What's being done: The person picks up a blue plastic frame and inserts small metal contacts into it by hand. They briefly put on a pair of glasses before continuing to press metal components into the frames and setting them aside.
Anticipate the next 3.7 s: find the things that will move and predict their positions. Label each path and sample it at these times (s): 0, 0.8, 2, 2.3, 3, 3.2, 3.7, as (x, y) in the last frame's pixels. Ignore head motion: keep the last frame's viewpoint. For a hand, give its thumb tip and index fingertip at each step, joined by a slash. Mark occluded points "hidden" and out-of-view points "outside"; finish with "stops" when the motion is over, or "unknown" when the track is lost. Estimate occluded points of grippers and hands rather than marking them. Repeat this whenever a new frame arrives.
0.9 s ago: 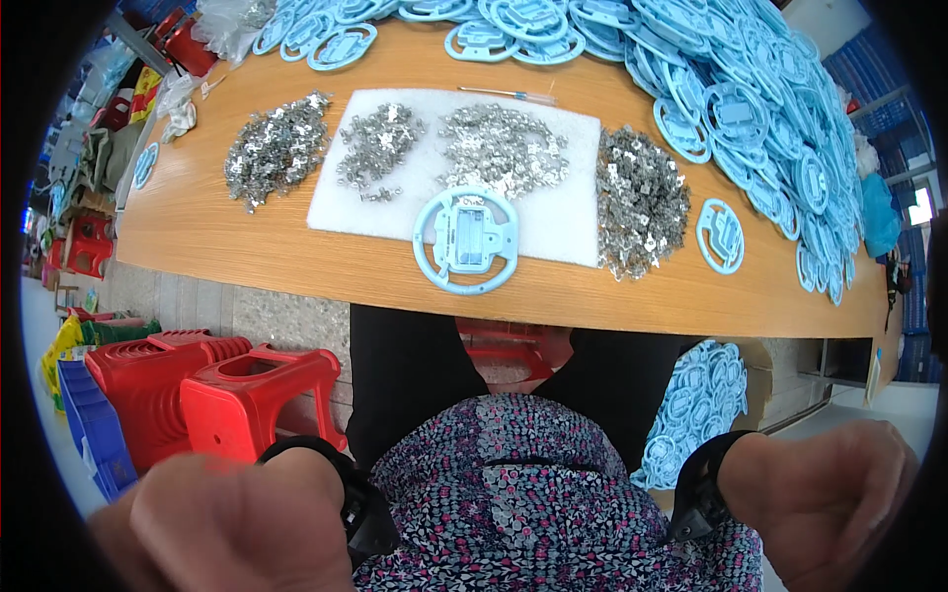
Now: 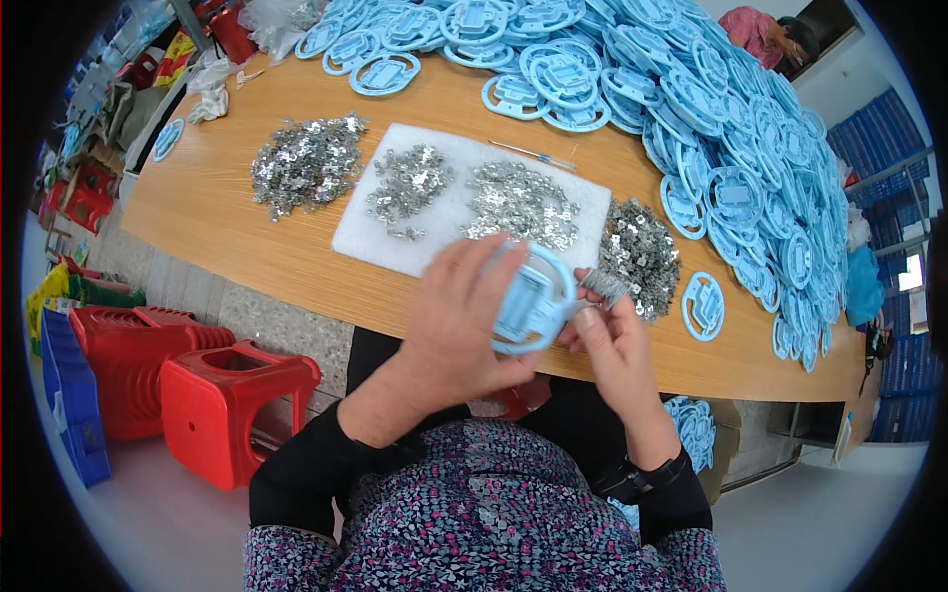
light blue round plastic frame: (523, 299) (524, 295) (521, 309) (553, 323) (534, 354) (502, 344) (500, 343)
left hand: (525, 343)/(520, 245) (486, 269)/(509, 271) (493, 286)/(504, 273) (532, 302)/(534, 281) (524, 315)/(535, 301) (489, 297)/(509, 282) (485, 297)/(508, 282)
right hand: (576, 314)/(573, 289) (577, 288)/(557, 292) (564, 331)/(549, 322) (592, 310)/(574, 305) (597, 311)/(584, 306) (636, 307)/(646, 297) (607, 305)/(627, 302)

